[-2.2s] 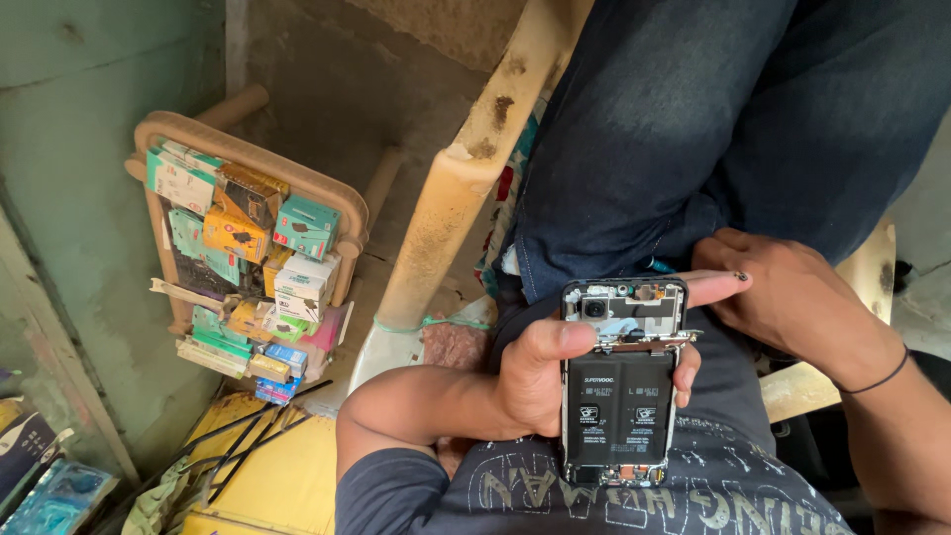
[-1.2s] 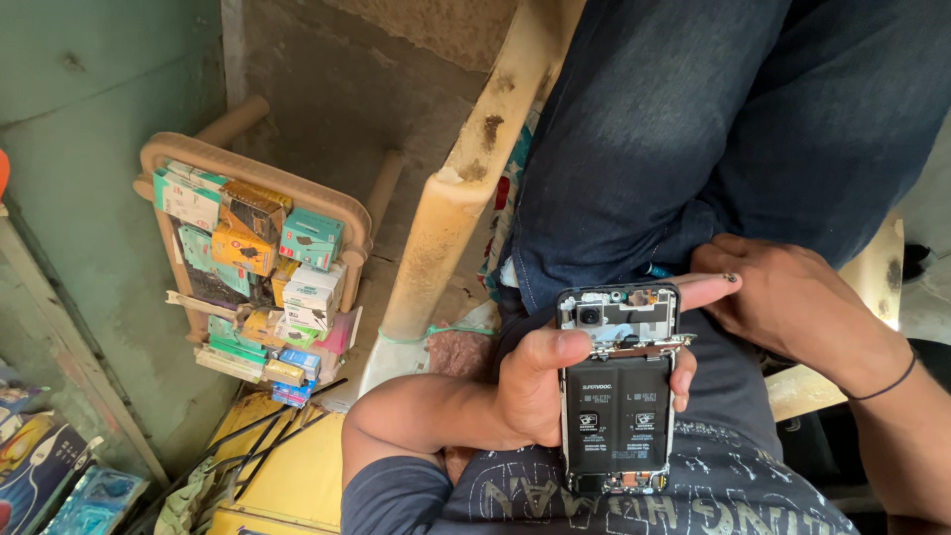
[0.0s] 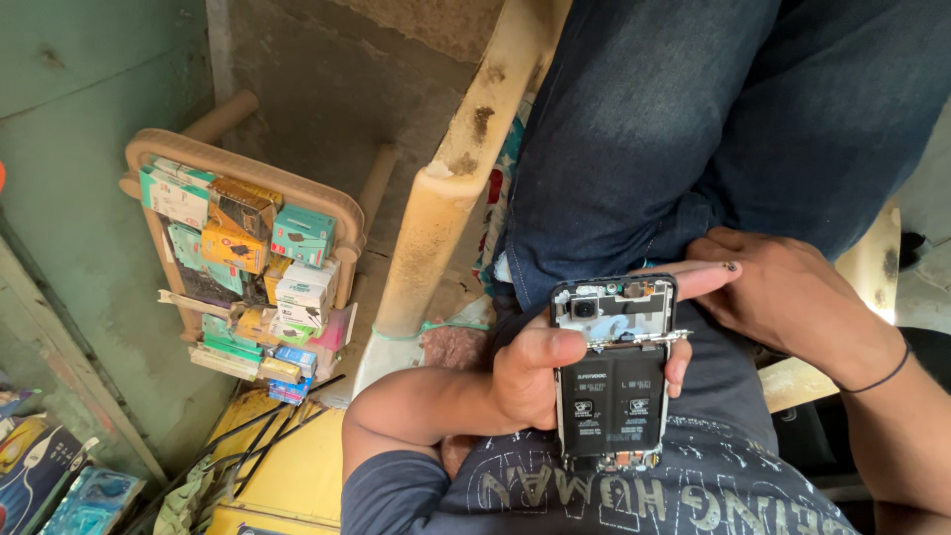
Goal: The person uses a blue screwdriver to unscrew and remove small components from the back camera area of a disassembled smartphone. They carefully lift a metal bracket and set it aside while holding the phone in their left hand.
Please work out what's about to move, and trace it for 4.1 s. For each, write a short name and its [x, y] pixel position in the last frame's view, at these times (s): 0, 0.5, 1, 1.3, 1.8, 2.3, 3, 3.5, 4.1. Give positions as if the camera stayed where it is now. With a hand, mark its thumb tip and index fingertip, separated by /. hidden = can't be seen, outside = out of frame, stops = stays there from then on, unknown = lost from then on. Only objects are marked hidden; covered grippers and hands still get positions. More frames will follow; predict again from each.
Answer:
disassembled smartphone: [612, 373] [591, 341] [590, 344] [590, 360] [596, 378] [600, 380] [598, 373] [602, 367] [613, 320]
tiny dark phone component: [731, 266] [728, 263] hidden hidden hidden hidden hidden hidden [755, 216]
left hand: [567, 331]/[700, 286] [571, 339]/[687, 276] [550, 414]/[675, 305] [549, 426]/[689, 317] [549, 441]/[701, 333] [554, 448]/[706, 339] [551, 437]/[702, 332] [552, 422]/[698, 321] [583, 293]/[711, 224]
right hand: [687, 290]/[697, 268] [717, 272]/[739, 252] [719, 263]/[735, 243] [720, 283]/[734, 259] [732, 289]/[750, 269] [734, 295]/[752, 271] [731, 286]/[748, 268] [735, 278]/[755, 258] [813, 234]/[814, 219]

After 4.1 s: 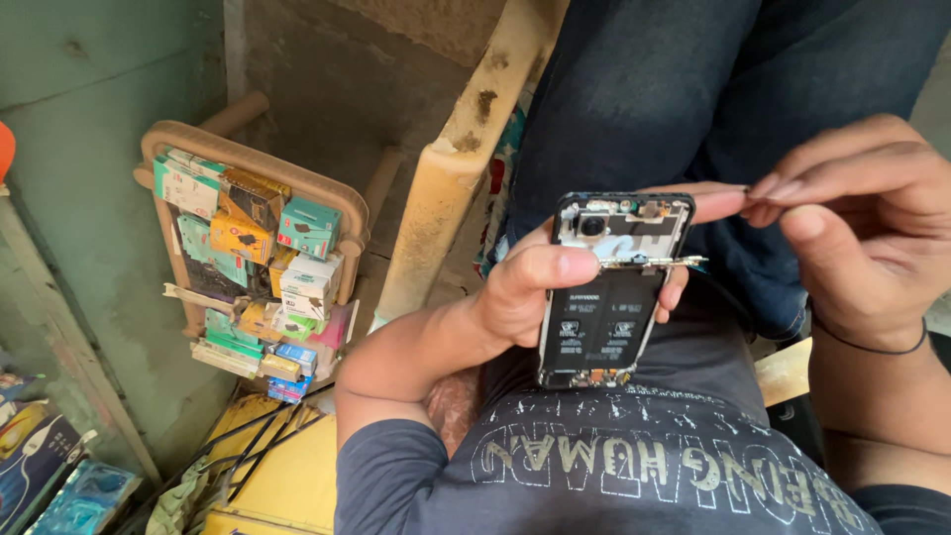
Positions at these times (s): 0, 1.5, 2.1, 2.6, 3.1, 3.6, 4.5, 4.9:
disassembled smartphone: [611, 291] [613, 327] [612, 326] [620, 315] [619, 318] [616, 317] [552, 287] [538, 283]
tiny dark phone component: [744, 189] [773, 228] [768, 223] [765, 219] [762, 215] [755, 211] [657, 208] [638, 209]
left hand: [583, 259]/[704, 204] [572, 284]/[730, 237] [571, 279]/[723, 230] [597, 304]/[721, 220] [598, 294]/[722, 226] [596, 274]/[715, 219] [542, 281]/[627, 200] [533, 263]/[614, 195]
right hand: [800, 210]/[800, 199] [826, 208]/[807, 203] [807, 214]/[802, 198] [767, 192]/[775, 191] [783, 186]/[772, 190] [795, 172]/[786, 177] [644, 246]/[648, 223] [653, 251]/[655, 230]

